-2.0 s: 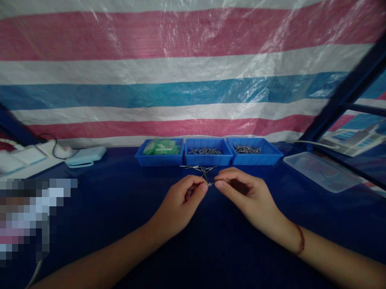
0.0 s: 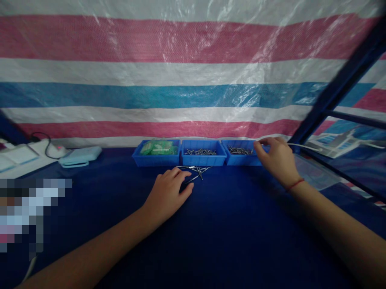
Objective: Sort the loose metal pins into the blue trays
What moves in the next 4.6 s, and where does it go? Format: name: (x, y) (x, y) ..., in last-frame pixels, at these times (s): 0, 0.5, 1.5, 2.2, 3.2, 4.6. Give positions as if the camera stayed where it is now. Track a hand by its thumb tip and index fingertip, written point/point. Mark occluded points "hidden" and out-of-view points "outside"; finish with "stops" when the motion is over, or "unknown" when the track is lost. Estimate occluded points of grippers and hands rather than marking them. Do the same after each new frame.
metal pin: (194, 179) (201, 182) (204, 188) (208, 181) hidden hidden
left hand: (192, 184)/(192, 176) (195, 183)/(196, 185) (200, 185)/(201, 187) (198, 185)/(201, 185) (187, 178)/(191, 168) (198, 190)/(204, 182)
right hand: (256, 143)/(256, 144) (207, 190)/(202, 181) (206, 192)/(203, 198) (212, 185)/(209, 185) (207, 186)/(200, 169) (214, 178)/(210, 180)

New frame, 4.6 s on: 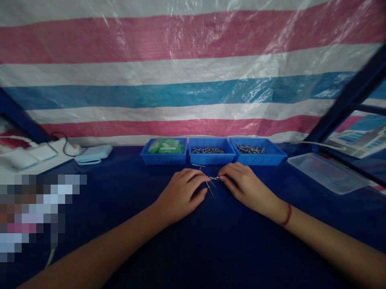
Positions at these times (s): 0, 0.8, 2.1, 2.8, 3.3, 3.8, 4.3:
metal pin: (215, 178) (212, 180) (215, 183) (265, 138) hidden hidden hidden
metal pin: hidden (209, 215) (209, 215) (214, 199) (213, 190) stops
left hand: (205, 189)/(211, 182) (208, 185)/(210, 182) (207, 183)/(209, 184) (212, 196)/(215, 194) (211, 191)/(214, 191) (210, 186)/(210, 184) (210, 185)/(210, 186)
right hand: (222, 177)/(218, 179) (219, 181)/(216, 185) (217, 186)/(216, 186) (262, 141)/(260, 142) (245, 155)/(242, 155) (213, 194)/(213, 204) (215, 193)/(211, 200)

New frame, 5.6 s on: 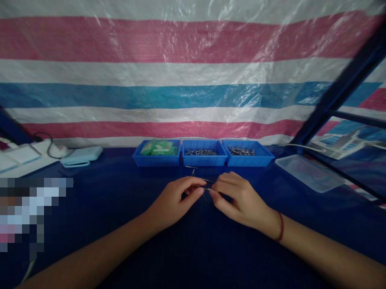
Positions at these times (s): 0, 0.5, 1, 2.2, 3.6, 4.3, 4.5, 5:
metal pin: (204, 197) (201, 193) hidden (206, 185) (257, 140) hidden hidden hidden
left hand: (202, 190)/(206, 187) (196, 188)/(203, 182) (202, 198)/(202, 200) (202, 189)/(207, 188) (199, 192)/(203, 187) (196, 188)/(195, 185) (194, 186)/(194, 188) (200, 186)/(200, 181)
right hand: (211, 191)/(214, 200) (242, 150)/(243, 150) (213, 181)/(209, 183) (209, 186)/(206, 185) (259, 143)/(257, 146) (219, 172)/(217, 173) (212, 182)/(207, 181) (208, 186)/(203, 186)

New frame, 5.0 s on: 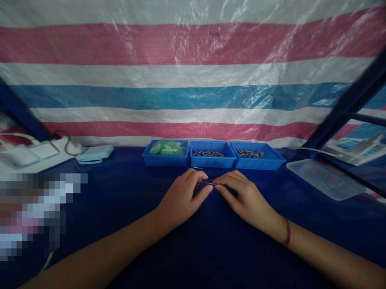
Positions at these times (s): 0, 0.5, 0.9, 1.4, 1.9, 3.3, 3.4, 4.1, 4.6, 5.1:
metal pin: hidden hidden hidden hidden (222, 186) (213, 182) (214, 185) (217, 185) (211, 184) (235, 153)
metal pin: (209, 183) (214, 189) (215, 188) (219, 184) hidden hidden hidden hidden hidden hidden
left hand: (209, 187)/(208, 182) (212, 188)/(215, 188) (212, 188)/(217, 187) (211, 187)/(215, 187) (211, 188)/(213, 178) (208, 182)/(212, 180) (211, 184)/(215, 182) (216, 189)/(217, 189) (213, 188)/(214, 185) (206, 183)/(208, 165)
right hand: (218, 187)/(212, 188) (215, 194)/(208, 193) (216, 194)/(209, 193) (221, 189)/(216, 186) (249, 151)/(248, 147) (219, 187)/(214, 182) (219, 188)/(213, 184) (220, 185)/(218, 184) (221, 186)/(217, 183) (244, 160)/(241, 162)

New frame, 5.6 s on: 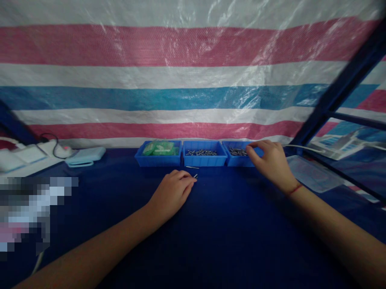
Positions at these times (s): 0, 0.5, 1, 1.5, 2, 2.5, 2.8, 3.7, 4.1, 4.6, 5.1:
metal pin: (195, 177) (202, 177) (206, 181) (202, 181) (216, 158) hidden hidden hidden hidden hidden hidden
metal pin: hidden hidden hidden hidden hidden (193, 183) (199, 182) (206, 187) (205, 187) (204, 183) (215, 172)
left hand: (193, 184)/(198, 182) (196, 178)/(202, 173) (205, 186)/(209, 185) (202, 185)/(203, 182) (193, 175)/(192, 172) (189, 182)/(189, 185) (194, 181)/(195, 184) (203, 187)/(203, 187) (202, 185)/(203, 187) (200, 184)/(202, 183) (201, 185)/(204, 178)
right hand: (247, 148)/(246, 149) (211, 181)/(207, 177) (209, 185)/(206, 184) (210, 185)/(209, 183) (223, 164)/(221, 167) (259, 144)/(257, 147) (213, 179)/(211, 175) (206, 191)/(199, 193) (206, 190)/(200, 194) (209, 187)/(204, 187) (224, 173)/(225, 181)

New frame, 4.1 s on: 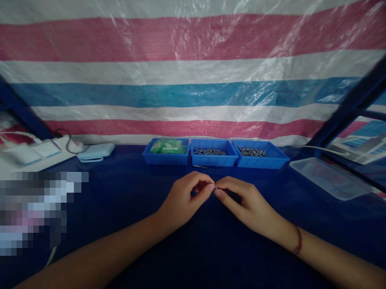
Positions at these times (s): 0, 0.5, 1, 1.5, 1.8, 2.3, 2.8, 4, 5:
metal pin: (215, 188) (214, 184) (227, 173) hidden hidden hidden hidden hidden hidden
metal pin: (201, 167) (201, 167) (201, 167) (201, 167) (203, 166) hidden hidden (216, 186) (211, 185)
left hand: (212, 186)/(214, 188) (210, 185)/(213, 184) (211, 186)/(214, 179) (198, 182)/(203, 171) (199, 182)/(204, 167) (199, 178)/(201, 176) (201, 186)/(198, 186) (215, 189)/(217, 197) (213, 188)/(212, 187)
right hand: (216, 192)/(210, 195) (220, 188)/(215, 188) (237, 174)/(237, 183) (271, 146)/(269, 148) (249, 157)/(246, 157) (230, 177)/(226, 175) (221, 190)/(215, 192) (219, 188)/(216, 190) (220, 186)/(217, 187)

